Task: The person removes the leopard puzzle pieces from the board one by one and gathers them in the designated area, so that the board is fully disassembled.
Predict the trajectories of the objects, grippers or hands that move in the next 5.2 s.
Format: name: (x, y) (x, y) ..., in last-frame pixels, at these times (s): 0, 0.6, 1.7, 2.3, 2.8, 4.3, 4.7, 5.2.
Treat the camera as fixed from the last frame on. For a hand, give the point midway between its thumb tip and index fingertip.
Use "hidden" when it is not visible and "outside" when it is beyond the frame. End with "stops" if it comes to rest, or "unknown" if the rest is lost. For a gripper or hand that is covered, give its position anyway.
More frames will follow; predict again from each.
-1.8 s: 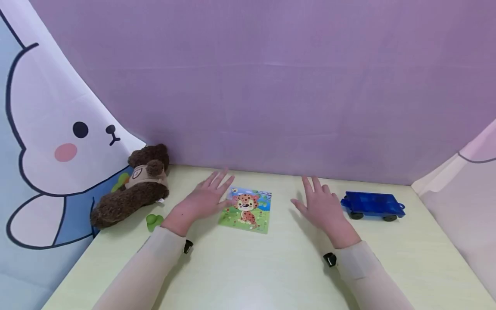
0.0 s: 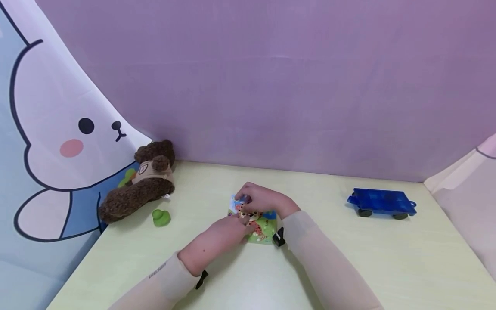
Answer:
blue corner puzzle piece with bee and leopard ear: (239, 202) (239, 203) (239, 202) (239, 202) (239, 201) (260, 193) (280, 201) (291, 214)
right hand: (236, 205) (235, 205) (236, 205) (236, 204) (234, 203) (255, 189) (276, 196) (286, 210)

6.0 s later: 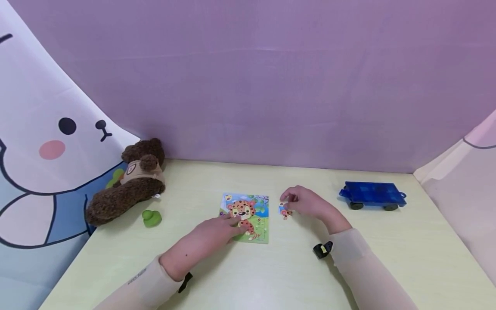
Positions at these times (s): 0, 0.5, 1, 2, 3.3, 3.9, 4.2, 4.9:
right hand: (281, 204) (263, 196) (238, 200) (237, 205) (236, 203) (237, 198) (239, 198) (241, 194)

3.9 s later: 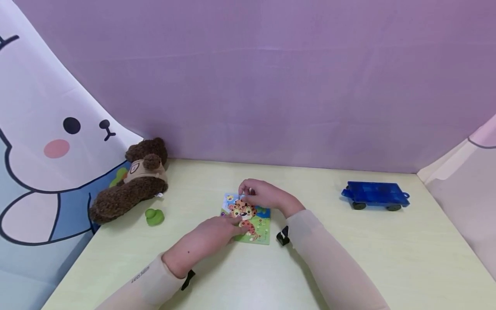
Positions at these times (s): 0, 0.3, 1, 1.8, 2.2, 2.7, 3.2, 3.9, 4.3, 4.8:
puzzle piece with orange leopard forehead: (246, 202) (247, 202) (249, 200) (275, 195) (301, 202) (305, 212) stops
right hand: (240, 197) (241, 197) (243, 194) (271, 189) (296, 195) (301, 207) (300, 206) (298, 205) (296, 199) (279, 197)

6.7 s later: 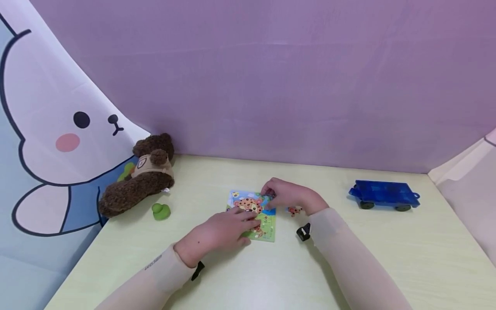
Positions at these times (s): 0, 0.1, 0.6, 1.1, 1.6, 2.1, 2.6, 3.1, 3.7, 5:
blue corner puzzle piece with green foliage: (267, 201) (267, 201) (268, 200) (267, 200) (267, 199) (268, 198) (278, 193) (310, 193) (330, 210) (334, 212)
right hand: (261, 203) (261, 203) (262, 202) (261, 202) (260, 200) (261, 195) (273, 188) (305, 188) (325, 205) (328, 208)

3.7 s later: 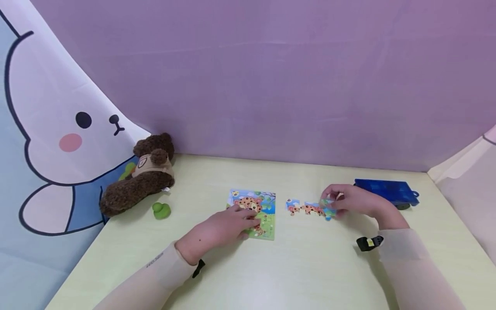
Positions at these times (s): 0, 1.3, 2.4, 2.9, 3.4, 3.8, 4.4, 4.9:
left hand: (253, 230) (253, 230) (253, 231) (253, 231) (239, 226) (236, 241) (242, 244) (244, 245)
right hand: (324, 204) (327, 207) (309, 194) (270, 195) (250, 197) (238, 200) (235, 206) (234, 210)

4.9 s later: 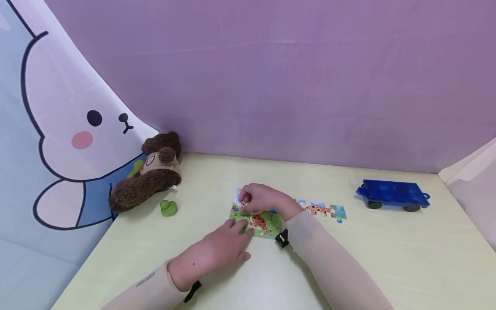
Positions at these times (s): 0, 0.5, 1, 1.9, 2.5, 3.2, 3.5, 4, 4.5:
green edge puzzle piece with purple detail: (238, 209) (238, 209) (238, 209) (238, 207) (238, 208) (249, 200) (267, 195) (291, 198) (299, 221)
right hand: (240, 209) (240, 210) (240, 211) (238, 207) (238, 206) (248, 194) (261, 192) (286, 195) (296, 220)

